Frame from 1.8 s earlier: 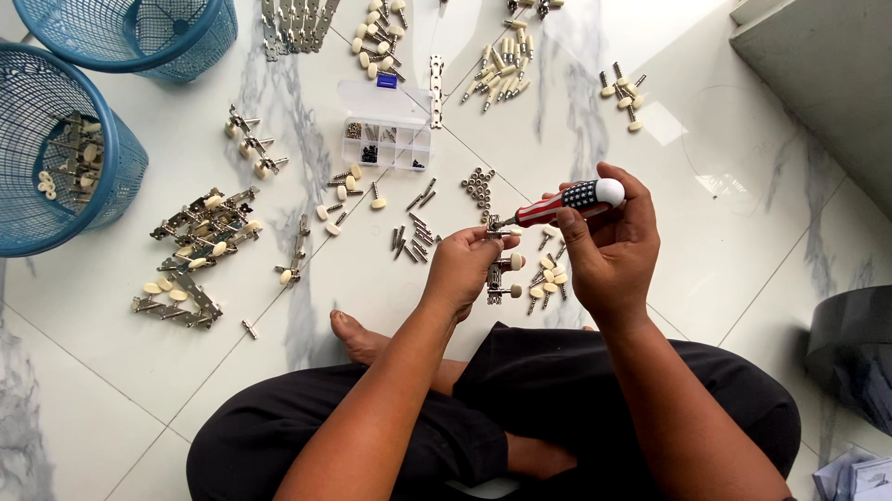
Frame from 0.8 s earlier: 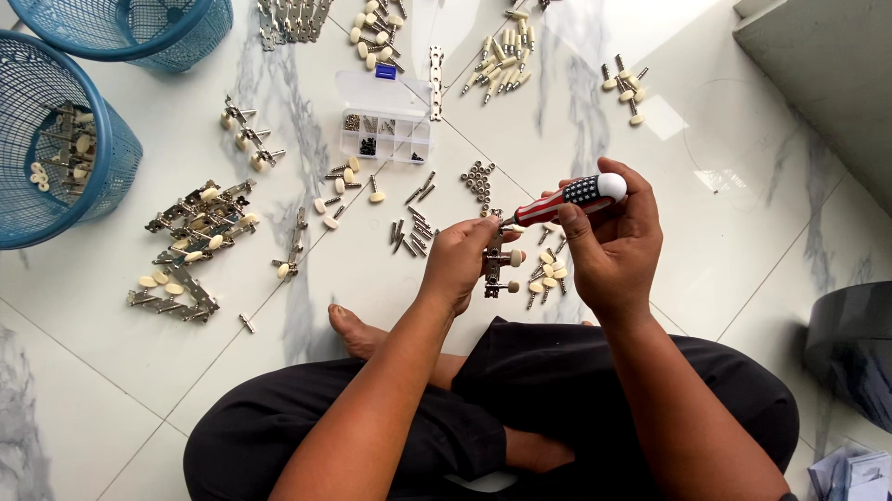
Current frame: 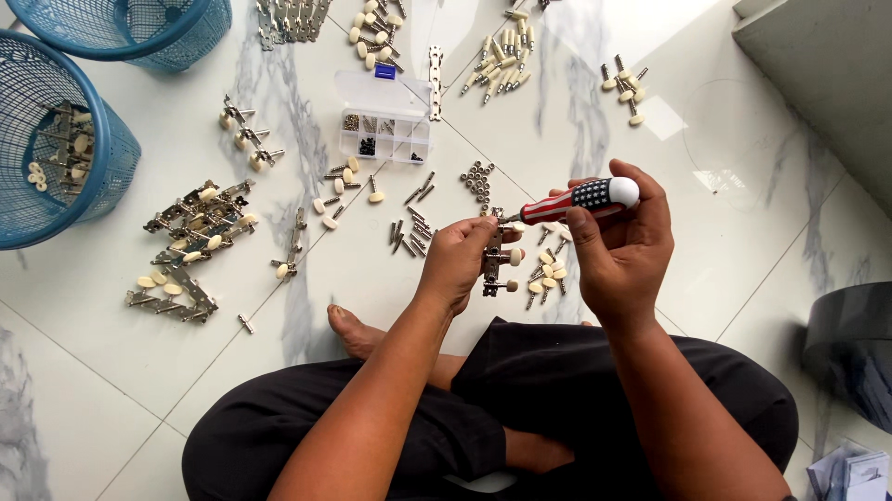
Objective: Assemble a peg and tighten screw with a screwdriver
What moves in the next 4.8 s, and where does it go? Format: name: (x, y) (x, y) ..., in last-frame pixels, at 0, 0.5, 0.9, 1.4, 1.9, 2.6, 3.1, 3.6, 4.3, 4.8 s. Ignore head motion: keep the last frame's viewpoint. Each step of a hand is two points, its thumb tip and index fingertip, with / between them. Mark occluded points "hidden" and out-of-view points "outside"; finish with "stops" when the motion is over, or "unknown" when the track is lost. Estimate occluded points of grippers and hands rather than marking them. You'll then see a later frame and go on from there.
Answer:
stars-and-stripes screwdriver: (569, 203) (569, 202) (568, 202) (568, 202) (566, 202) (528, 216) (540, 215) (535, 228) (548, 225) (550, 231)
left hand: (498, 219)/(509, 221) (497, 215)/(506, 216) (498, 217)/(505, 216) (500, 217)/(506, 212) (498, 234)/(502, 210) (497, 241)/(504, 227) (507, 241)/(510, 224) (509, 247)/(513, 230) (515, 254)/(519, 236) (512, 246)/(512, 226)
right hand: (573, 212)/(616, 167) (575, 212)/(617, 167) (570, 213)/(616, 169) (568, 212)/(614, 169) (565, 216)/(612, 170) (534, 227)/(537, 183) (521, 225)/(560, 154) (510, 241)/(546, 214) (535, 223)/(546, 205) (524, 236)/(560, 224)

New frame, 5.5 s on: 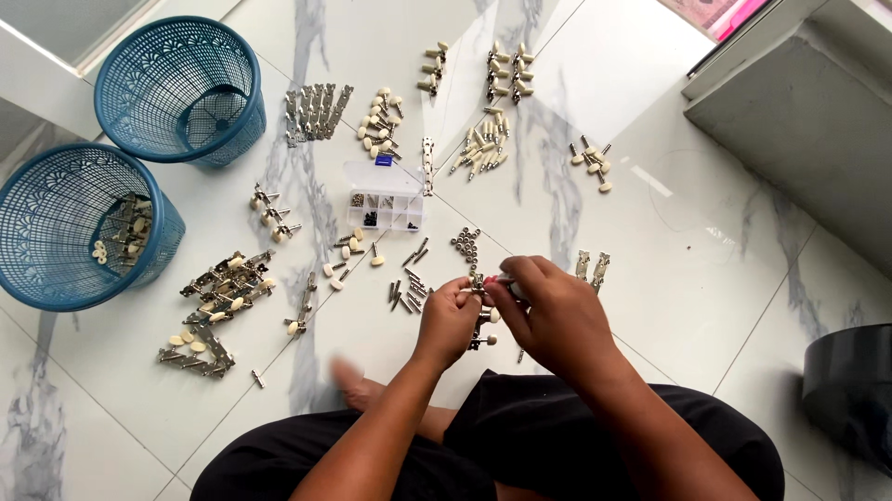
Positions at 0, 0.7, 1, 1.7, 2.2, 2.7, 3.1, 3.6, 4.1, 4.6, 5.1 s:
three-peg guitar tuner assembly: (482, 315) (482, 306) (485, 305) (481, 308) (481, 306) (478, 304) (474, 302) (478, 294) (476, 290) (469, 279) (462, 277)
left hand: (485, 298)/(484, 281) (489, 297)/(487, 272) (485, 297)/(481, 275) (484, 292)/(485, 277) (480, 294)/(486, 280) (478, 293)/(483, 278) (471, 292)/(475, 277) (474, 290)/(474, 274) (466, 291)/(467, 275) (464, 289)/(466, 277) (456, 291)/(459, 271)
right hand: (494, 289)/(503, 270) (506, 291)/(507, 267) (507, 292)/(508, 269) (505, 300)/(497, 270) (501, 299)/(514, 278) (501, 317)/(514, 273) (499, 317)/(510, 262) (497, 313)/(514, 287) (507, 305)/(539, 265) (516, 312)/(537, 287) (523, 300)/(543, 293)

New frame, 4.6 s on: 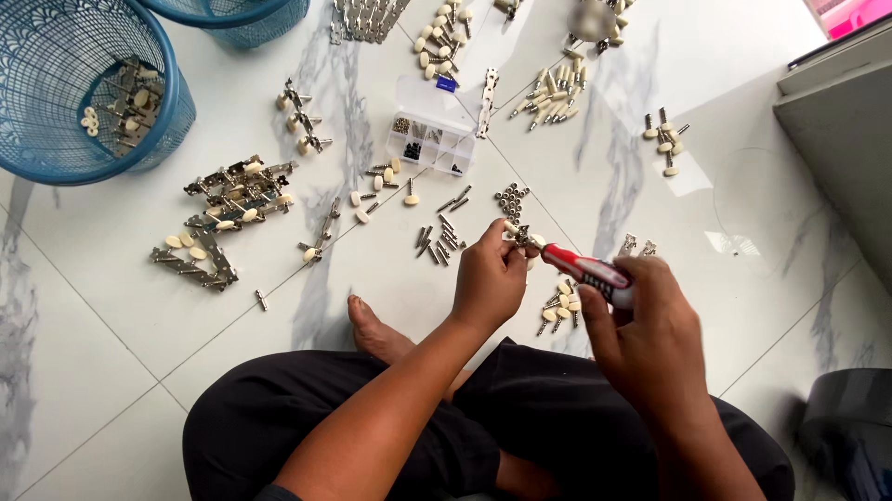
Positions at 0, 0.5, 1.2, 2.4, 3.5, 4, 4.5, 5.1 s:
stars-and-stripes screwdriver: (583, 270) (579, 271) (575, 267) (564, 271) (566, 270) (572, 261) (570, 271) (557, 270)
three-peg guitar tuner assembly: (523, 244) (516, 239) (510, 235) (508, 229) (517, 236) (528, 263) (513, 243) (509, 244)
left hand: (515, 253)/(520, 240) (506, 253)/(513, 232) (503, 245)/(508, 230) (497, 237)/(492, 211) (507, 244)/(507, 224) (529, 255)/(533, 239) (507, 244)/(506, 226) (499, 252)/(497, 226)
right hand: (588, 294)/(617, 272) (598, 283)/(618, 278) (583, 297)/(615, 271) (566, 297)/(597, 270) (558, 297)/(599, 279) (584, 283)/(579, 257) (572, 278)/(596, 289) (562, 292)/(569, 270)

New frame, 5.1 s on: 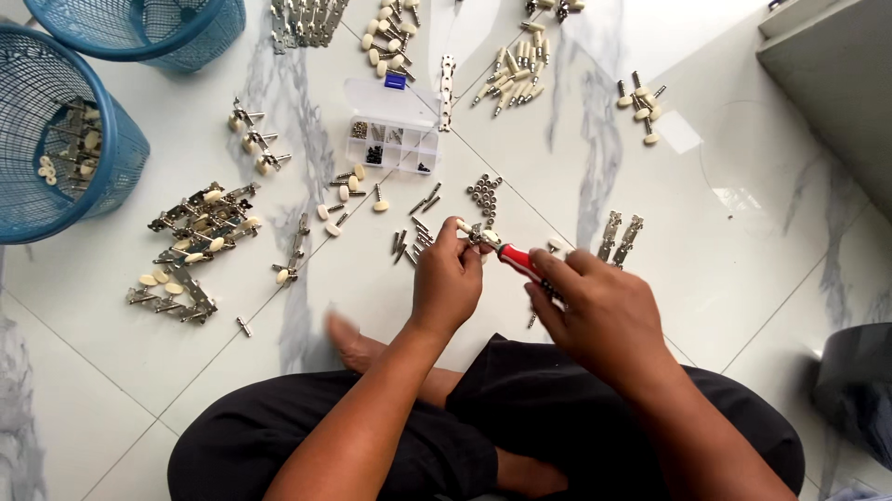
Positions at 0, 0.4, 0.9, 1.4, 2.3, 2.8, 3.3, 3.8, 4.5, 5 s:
stars-and-stripes screwdriver: (524, 264) (530, 273) (523, 273) (529, 274) (550, 256) (550, 257) (594, 211) outside (615, 115) (484, 317)
three-peg guitar tuner assembly: (479, 239) (477, 234) (473, 232) (475, 229) (491, 234) (488, 240) (528, 193) outside outside outside
left hand: (469, 250)/(465, 222) (463, 246)/(459, 213) (462, 245)/(457, 205) (462, 240)/(455, 203) (449, 206)/(467, 191) (451, 198)/(466, 194) (446, 201)/(455, 193) (489, 236)/(485, 231) (454, 218)/(453, 210) (408, 210)/(401, 199)
right hand: (531, 287)/(536, 262) (546, 268)/(531, 289) (521, 288)/(529, 260) (517, 287)/(521, 268) (502, 272)/(510, 260) (499, 282)/(507, 261) (536, 231)/(545, 218) (631, 8)/(638, 18) (602, 122)/(611, 138) (497, 335)/(501, 320)

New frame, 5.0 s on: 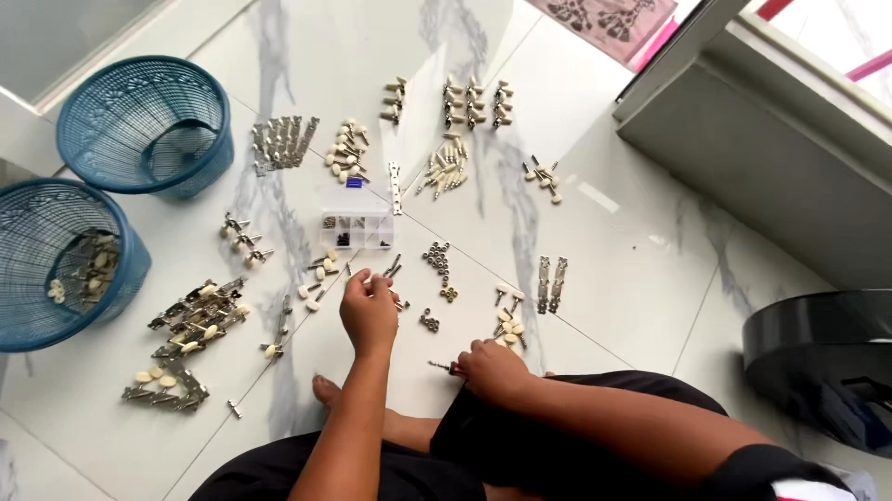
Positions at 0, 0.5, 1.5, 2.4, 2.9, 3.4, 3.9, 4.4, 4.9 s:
metal tuner base plate: (394, 188) (394, 188) (394, 192) (445, 291) (442, 302) (434, 301) (433, 297) (433, 299) (434, 289)
cream-knob tuning peg: (556, 196) (556, 196) (556, 196) (556, 196) (556, 196) (556, 196) (556, 197) (559, 201) (538, 222)
left hand: (377, 281)/(370, 274) (370, 279)/(365, 272) (419, 285)/(416, 282) (443, 291)/(451, 273) (440, 289)/(452, 287) (427, 292)/(439, 280) (426, 289)/(430, 281) (422, 285)/(428, 285) (426, 278)/(432, 272)
right hand: (472, 383)/(473, 369) (450, 385)/(460, 360) (396, 167)/(404, 167) (429, 263)/(441, 261) (502, 290)/(500, 285) (542, 252)/(543, 249) (562, 205)/(571, 195) (557, 210)/(566, 206) (539, 221)/(539, 215)

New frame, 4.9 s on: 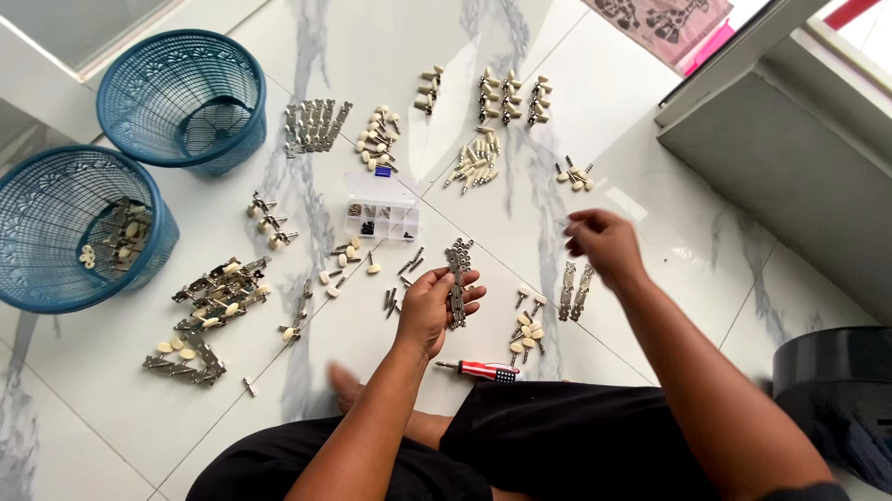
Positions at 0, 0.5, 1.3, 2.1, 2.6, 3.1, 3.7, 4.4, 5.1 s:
metal tuner base plate: (457, 288) (453, 285) (461, 289) (439, 307) (438, 279) (407, 255) (412, 263) (449, 282) (451, 278)
cream-knob tuning peg: (569, 227) (469, 299) (469, 309) (451, 318) (463, 301) (437, 272) (441, 280) (472, 302) (474, 294)
left hand: (450, 276)/(456, 270) (448, 273)/(460, 263) (457, 276)/(474, 265) (413, 252)/(438, 276) (421, 254)/(442, 256) (399, 253)/(403, 253) (405, 259)/(407, 257) (443, 275)/(444, 274) (445, 271)/(447, 272)
right hand: (571, 226)/(571, 220) (478, 298)/(472, 290) (468, 313)/(467, 307) (456, 312)/(447, 312) (451, 317)/(451, 325) (512, 270)/(512, 265) (559, 256)/(556, 247) (564, 247)/(563, 240) (500, 183)/(497, 180)

